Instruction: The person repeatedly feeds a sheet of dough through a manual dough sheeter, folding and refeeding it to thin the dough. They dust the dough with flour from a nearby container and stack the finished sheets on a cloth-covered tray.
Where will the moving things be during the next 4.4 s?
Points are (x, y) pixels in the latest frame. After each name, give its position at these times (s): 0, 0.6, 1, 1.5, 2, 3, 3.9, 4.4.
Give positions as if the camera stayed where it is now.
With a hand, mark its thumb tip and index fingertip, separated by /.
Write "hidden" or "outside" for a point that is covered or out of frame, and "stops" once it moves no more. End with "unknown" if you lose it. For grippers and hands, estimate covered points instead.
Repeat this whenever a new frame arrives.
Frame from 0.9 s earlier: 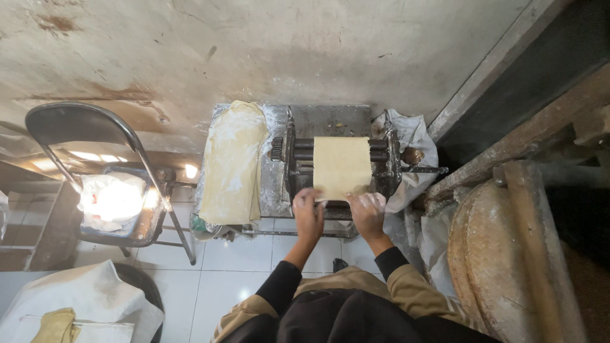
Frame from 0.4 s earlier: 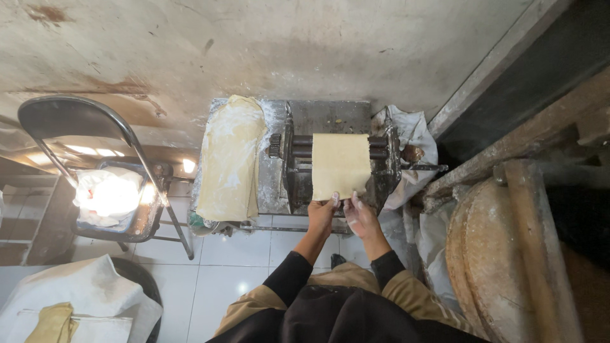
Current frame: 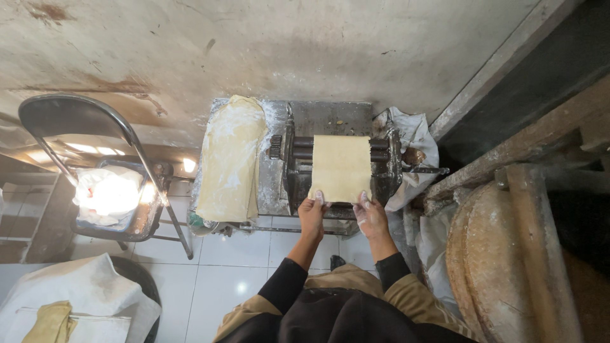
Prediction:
pale yellow dough sheet: (341, 169) (357, 150) (392, 127) (334, 77) (358, 87) (364, 96) (362, 98) (360, 121)
dough sheeter crank handle: (432, 171) (432, 171) (432, 171) (432, 171) (432, 171) (450, 132) (437, 173) (484, 142)
left hand: (320, 191)/(325, 194) (318, 175)/(359, 165) (316, 119)/(370, 108) (318, 42)/(324, 35) (348, 61)/(353, 53) (365, 86)/(367, 79) (359, 90)/(359, 83) (339, 149)/(338, 148)
right hand: (363, 188)/(361, 188) (375, 159)/(372, 150) (419, 139)/(416, 120) (366, 132)/(361, 129) (393, 127)/(392, 117) (441, 120)/(452, 119) (430, 158)/(435, 161) (476, 106)/(480, 113)

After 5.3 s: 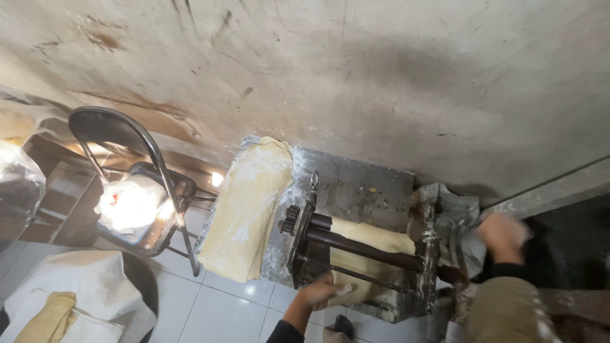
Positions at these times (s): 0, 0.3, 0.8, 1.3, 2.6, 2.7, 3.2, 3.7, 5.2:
pale yellow dough sheet: (364, 255) (352, 267) (353, 279) (344, 298) outside (169, 342) (200, 219) (208, 184) (208, 184)
dough sheeter crank handle: (493, 232) (464, 332) (473, 234) (534, 271) hidden hidden hidden hidden hidden
left hand: (347, 284)/(352, 275) (335, 297)/(346, 287) (334, 335)/(347, 317) outside/(337, 340) outside outside (169, 200)/(174, 189) (132, 233)/(132, 224) (98, 203)/(104, 194)
right hand: (481, 225)/(490, 226) (457, 314)/(462, 311) (466, 227)/(471, 228) (533, 260)/(535, 263) (160, 339)/(153, 329) (156, 329)/(149, 317) (218, 181)/(217, 181) (171, 183)/(171, 179) (192, 215)/(190, 212)

